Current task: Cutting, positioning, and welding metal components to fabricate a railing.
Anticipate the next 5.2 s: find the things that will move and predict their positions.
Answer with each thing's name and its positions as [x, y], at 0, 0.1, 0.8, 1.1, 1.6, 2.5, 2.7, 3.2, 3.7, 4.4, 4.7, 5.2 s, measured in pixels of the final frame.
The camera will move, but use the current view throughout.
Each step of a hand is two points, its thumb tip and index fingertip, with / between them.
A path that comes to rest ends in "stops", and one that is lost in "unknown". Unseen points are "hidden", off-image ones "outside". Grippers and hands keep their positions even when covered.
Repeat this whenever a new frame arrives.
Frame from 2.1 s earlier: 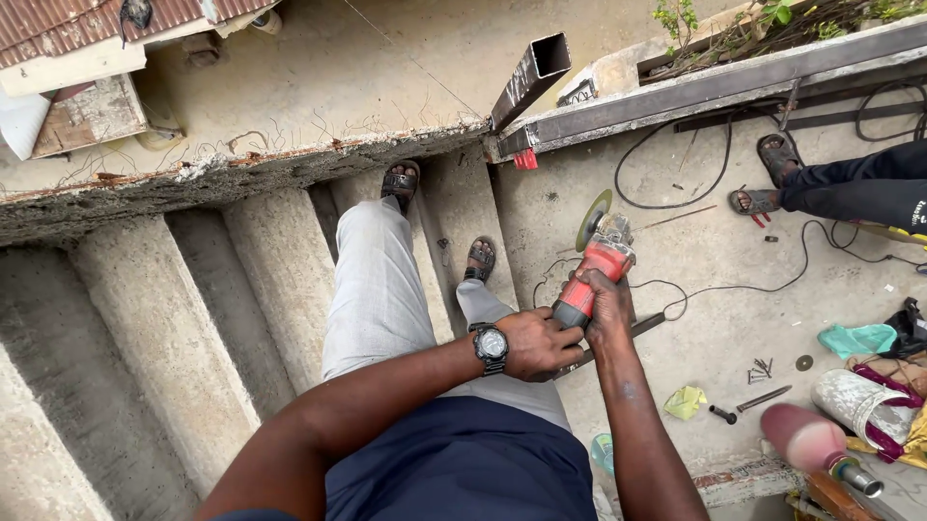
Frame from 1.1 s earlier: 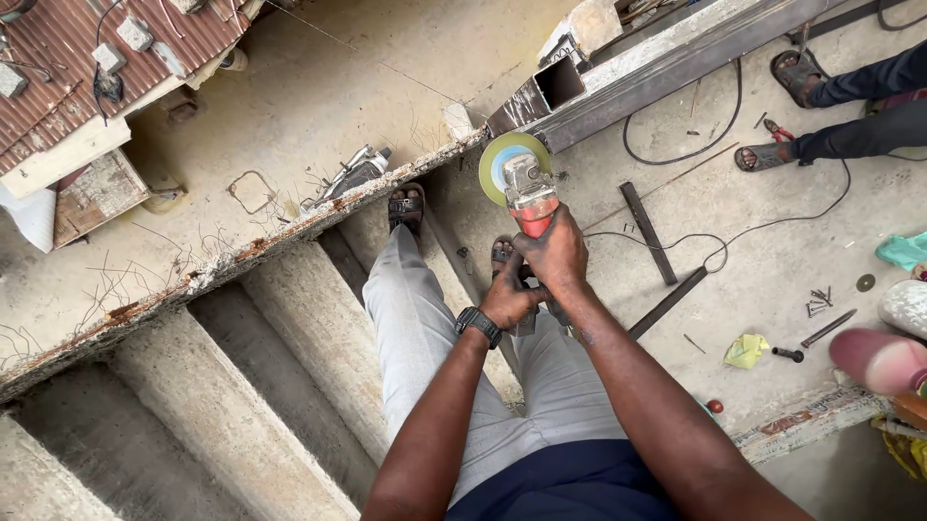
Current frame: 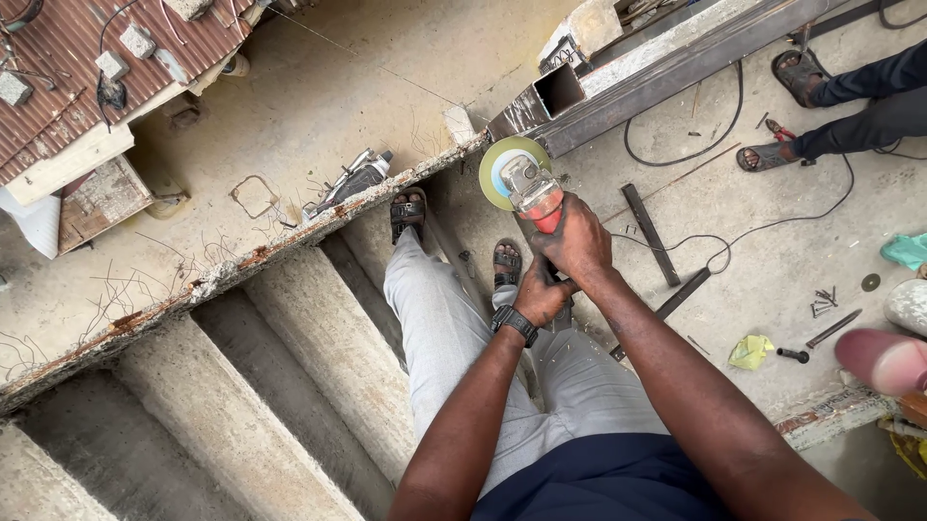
red angle grinder: [539, 205] [539, 207] [726, 447] [790, 504] [843, 486] [815, 346] [774, 304] [761, 274] [766, 299] [806, 302] [800, 291] [801, 294]
short square steel tube piece: [521, 200] [521, 200] [521, 200] [521, 200] [504, 235] [505, 198] [481, 182] [449, 143] [447, 154] stops
left hand: [585, 281]/[564, 246] [589, 286]/[563, 250] [654, 462]/[670, 412] [664, 439]/[618, 386] [488, 278]/[495, 278] [509, 247]/[491, 239] [488, 233]/[476, 229] [467, 203]/[456, 200] [460, 208]/[451, 208] [464, 209]/[455, 206] [459, 208]/[445, 204] [455, 208]/[443, 203]
right hand: [537, 239]/[563, 207] [540, 243]/[565, 207] [665, 342]/[656, 326] [742, 372]/[728, 355] [822, 386]/[821, 371] [805, 295]/[803, 275] [759, 258]/[757, 239] [774, 263]/[771, 258] [810, 314]/[806, 308] [800, 280]/[795, 277] [800, 281]/[795, 280] [789, 268]/[788, 260]

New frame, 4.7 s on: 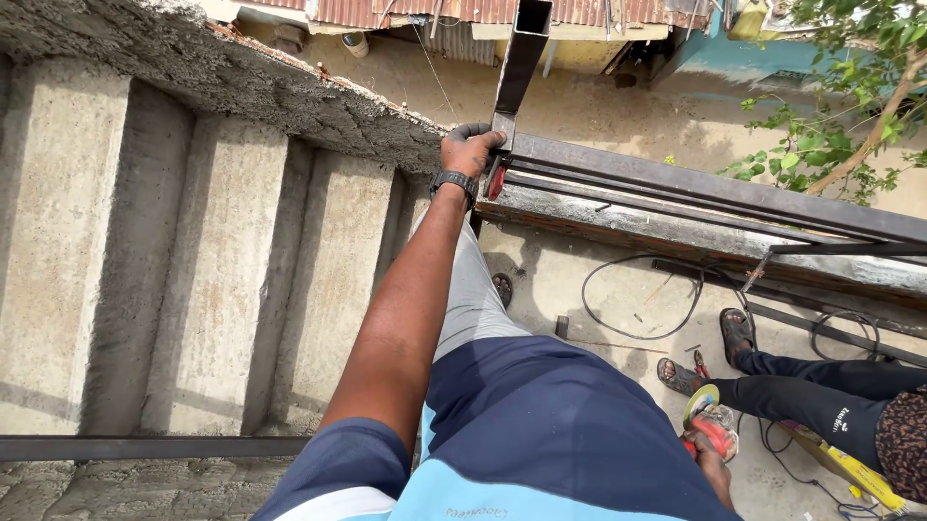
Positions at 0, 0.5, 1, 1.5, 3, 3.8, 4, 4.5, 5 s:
red angle grinder: [708, 428] [713, 422] [761, 413] [786, 409] hidden [645, 394] [648, 404] stops
short square steel tube piece: [503, 130] [498, 131] [503, 132] [503, 129] [354, 211] [371, 178] [380, 170] [382, 178] [405, 187]
left hand: [500, 134]/[490, 128] [496, 135]/[487, 131] [502, 137]/[482, 133] [502, 135]/[481, 133] [370, 206]/[375, 208] [425, 180]/[427, 187] [437, 175]/[438, 180] [428, 180]/[428, 186] [418, 186]/[426, 193]
right hand: [698, 454]/[694, 453] [697, 430]/[699, 424] [742, 433]/[766, 415] [760, 431]/[789, 412] [827, 432]/[843, 427] [678, 410]/[689, 409] [662, 415]/[674, 414] [658, 424]/[658, 430] [672, 406]/[667, 404]

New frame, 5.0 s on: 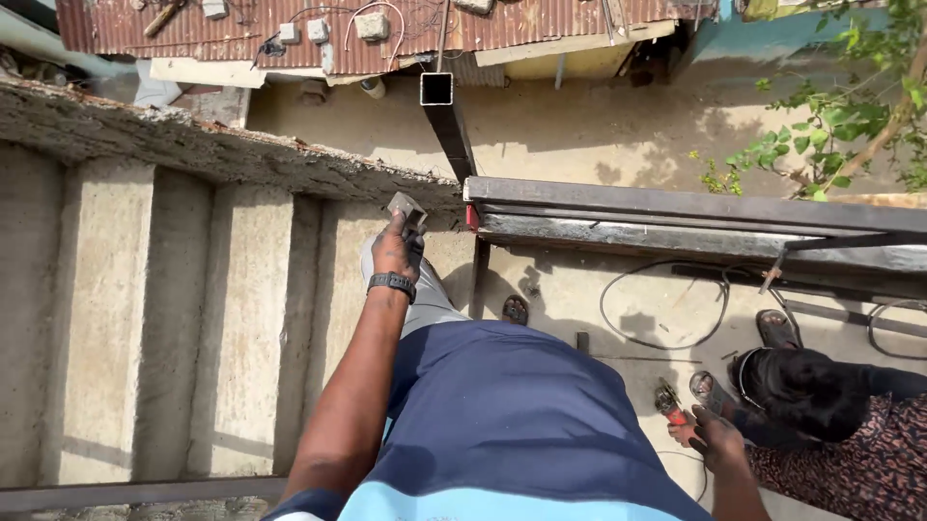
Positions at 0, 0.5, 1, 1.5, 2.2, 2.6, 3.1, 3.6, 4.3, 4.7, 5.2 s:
short square steel tube piece: [407, 211] [419, 199] [425, 195] [418, 205] [436, 183] [455, 158] [454, 155] [456, 153] [449, 152] [449, 147] [442, 152]
left hand: [396, 210]/[407, 215] [415, 205]/[413, 209] [424, 206]/[421, 205] [415, 216]/[415, 216] [432, 194]/[431, 189] [450, 168]/[446, 162] [444, 165]/[444, 157] [453, 162]/[447, 161] [457, 157]/[439, 168] [457, 154]/[439, 165] [449, 157]/[434, 172]
right hand: [699, 409]/[696, 406] [669, 384]/[673, 381] [688, 451]/[694, 445] [629, 315]/[634, 304] [618, 334]/[637, 329] [663, 403]/[672, 398] [652, 388]/[662, 379] [670, 399]/[670, 390] [648, 389]/[649, 370] [626, 331]/[644, 322] [507, 265]/[516, 251]

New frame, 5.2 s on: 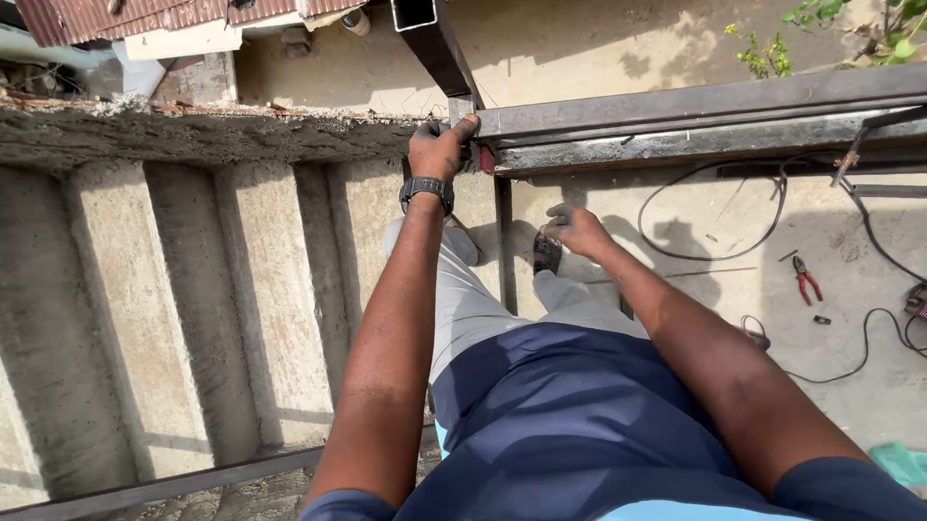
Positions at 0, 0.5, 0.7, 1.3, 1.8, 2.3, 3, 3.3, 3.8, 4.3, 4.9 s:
short square steel tube piece: [462, 111] [446, 114] [470, 110] [478, 100] [471, 99] [420, 111] [412, 120] [415, 115] [428, 117] [419, 122] [377, 130]
left hand: [471, 117]/[454, 136] [455, 123]/[446, 135] [474, 118]/[466, 132] [479, 109]/[472, 123] [474, 107]/[464, 121] [430, 118]/[410, 133] [420, 127]/[419, 137] [422, 124]/[418, 138] [434, 128]/[418, 142] [425, 130]/[404, 147] [387, 135]/[362, 150]
right hand: [542, 232]/[550, 215] [469, 206]/[461, 202] [507, 175]/[490, 173] [518, 176]/[502, 176] [518, 198]/[505, 202] [613, 307]/[602, 313] [683, 346]/[681, 350] [677, 377]/[683, 381] [703, 375]/[703, 380] [711, 383]/[742, 381] [851, 409]/[894, 331]

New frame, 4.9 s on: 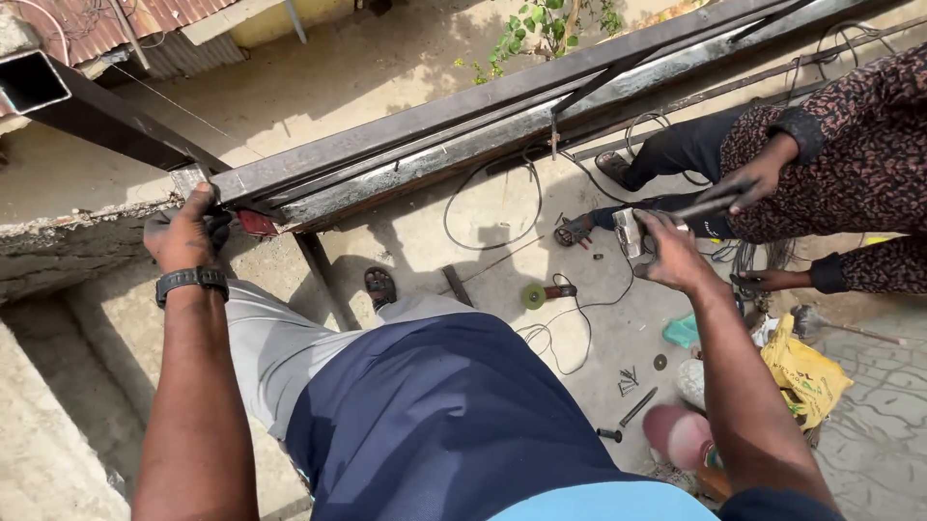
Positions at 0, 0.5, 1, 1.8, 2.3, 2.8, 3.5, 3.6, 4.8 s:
short square steel tube piece: [190, 182] [165, 261] [119, 249] [108, 171] [115, 165] [122, 168] [132, 169] [132, 170] [142, 165]
small sledgehammer: [659, 227] [643, 191] [495, 169] [212, 17] [187, 49] [213, 45] [193, 31] [182, 34] [194, 34]
left hand: [203, 184]/[179, 207] [168, 264]/[174, 285] [120, 253]/[138, 265] [104, 172]/[124, 186] [113, 164]/[128, 180] [119, 168]/[132, 182] [130, 168]/[146, 185] [130, 168]/[145, 184] [140, 165]/[154, 182]
right hand: [642, 273]/[642, 212] [662, 198]/[663, 171] [504, 189]/[520, 196] outside [177, 60]/[190, 30] [211, 60]/[221, 40] [194, 42]/[214, 27] [200, 50]/[224, 45] [219, 55]/[251, 41]

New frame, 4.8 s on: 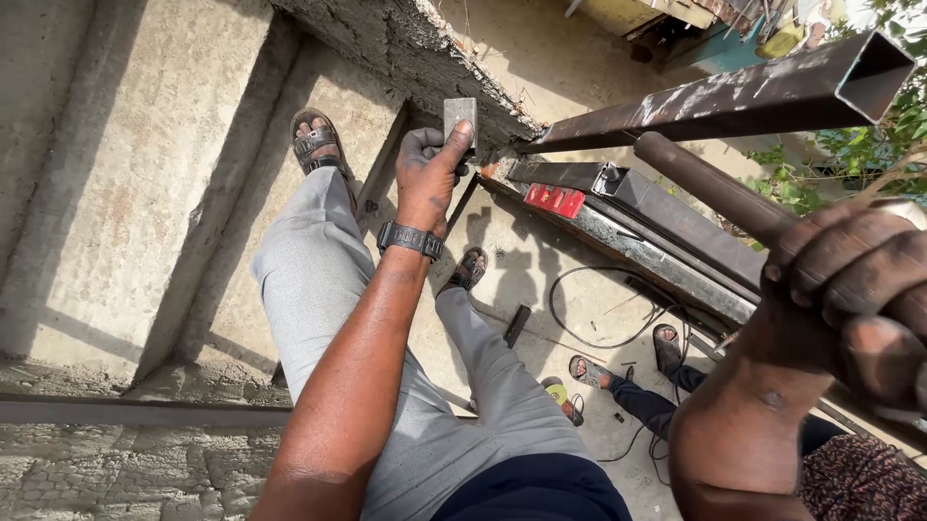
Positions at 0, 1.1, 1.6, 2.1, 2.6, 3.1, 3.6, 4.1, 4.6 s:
small sledgehammer: [782, 229] [774, 247] [729, 225] [748, 249] [758, 265] [654, 223] [639, 239] [646, 258] [703, 261]
left hand: [465, 128]/[448, 139] [471, 136]/[457, 147] [478, 132]/[461, 142] [475, 132]/[457, 143] [471, 133]/[450, 132] [475, 128]/[457, 124] stops
right hand: [817, 308]/[850, 321] [724, 226]/[753, 242] [670, 203]/[696, 222] [697, 227]/[727, 240] [687, 285]/[680, 287] [624, 252]/[618, 260] [603, 261]/[609, 252] [615, 283]/[592, 283] [656, 287]/[621, 284]

